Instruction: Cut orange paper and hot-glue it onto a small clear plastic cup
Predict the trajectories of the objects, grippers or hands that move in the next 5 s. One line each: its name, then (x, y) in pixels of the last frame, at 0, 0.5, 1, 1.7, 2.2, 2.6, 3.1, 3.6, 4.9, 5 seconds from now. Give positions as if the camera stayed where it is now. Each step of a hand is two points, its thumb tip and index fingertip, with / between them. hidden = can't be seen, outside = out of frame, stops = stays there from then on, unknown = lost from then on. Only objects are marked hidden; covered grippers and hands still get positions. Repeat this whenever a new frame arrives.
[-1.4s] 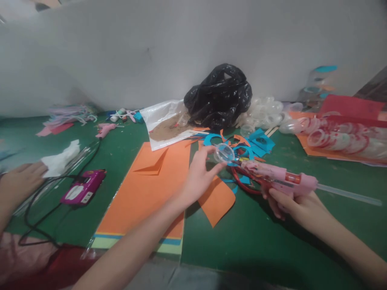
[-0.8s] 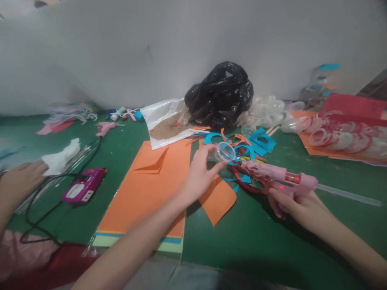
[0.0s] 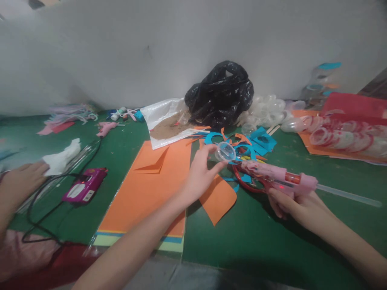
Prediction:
small clear plastic cup: (225, 153) (225, 153) (225, 153) (222, 151) (209, 153) (214, 189) (219, 191) (218, 190) (217, 184) (221, 177)
large pink hot glue gun: (280, 178) (281, 178) (281, 178) (280, 176) (312, 161) (306, 160) (307, 161) (319, 163) (306, 170) (306, 170)
small piece of orange paper: (218, 200) (218, 200) (218, 200) (218, 200) (218, 200) (218, 200) (222, 200) (223, 200) (217, 182) (220, 176)
left hand: (225, 160)/(219, 151) (225, 161)/(219, 151) (225, 161)/(220, 152) (223, 160)/(218, 150) (211, 160)/(207, 148) (217, 195)/(221, 184) (216, 195)/(219, 178) (215, 195)/(219, 179) (221, 203)/(217, 163) (225, 194)/(215, 155)
right hand: (264, 186)/(279, 215) (264, 186)/(261, 196) (265, 186)/(256, 189) (265, 183)/(258, 187) (286, 168)/(286, 188) (284, 171)/(279, 185) (285, 171)/(281, 183) (306, 169)/(305, 164) (212, 189)/(212, 177) (219, 180)/(217, 172)

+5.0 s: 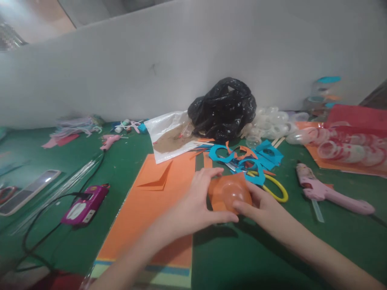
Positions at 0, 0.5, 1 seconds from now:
small clear plastic cup: (230, 197) (217, 176) (201, 161)
small piece of orange paper: (230, 196) (218, 175) (202, 161)
scissors with red and yellow handles: (260, 182) (260, 182) (249, 177)
left hand: (236, 217)/(223, 172) (220, 186)/(214, 167) (205, 166)/(198, 154)
right hand: (228, 200)/(225, 189) (238, 184)/(235, 179) (254, 182)/(264, 186)

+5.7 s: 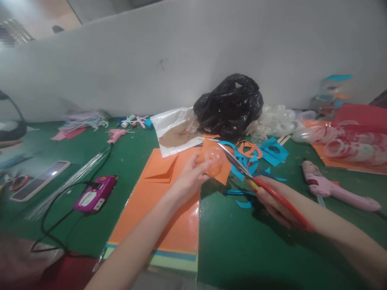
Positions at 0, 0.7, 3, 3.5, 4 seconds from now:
left hand: (211, 159)/(208, 151) (214, 161)/(211, 154) (214, 164)/(205, 151) (210, 158)/(200, 148) (215, 164)/(204, 147)

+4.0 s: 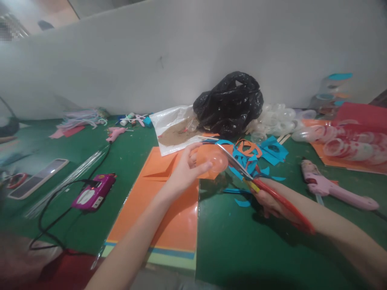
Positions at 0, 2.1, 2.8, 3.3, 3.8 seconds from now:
small clear plastic cup: (217, 161) (219, 153) (210, 161) (213, 163) (213, 162)
small piece of orange paper: (210, 160) (211, 151) (204, 154) (208, 154) (208, 153)
left hand: (214, 163)/(202, 145) (203, 152)/(210, 148) (211, 156)/(215, 165) (214, 159)/(211, 170) (211, 158)/(205, 164)

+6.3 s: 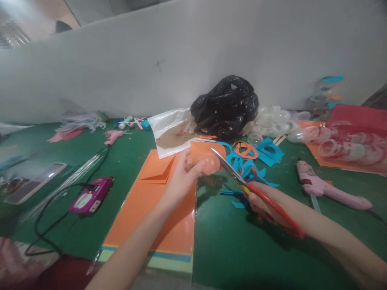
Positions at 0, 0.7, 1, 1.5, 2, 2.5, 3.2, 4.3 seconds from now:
left hand: (205, 161)/(201, 150) (203, 158)/(192, 149) (202, 157)/(193, 149) (203, 160)/(197, 147) stops

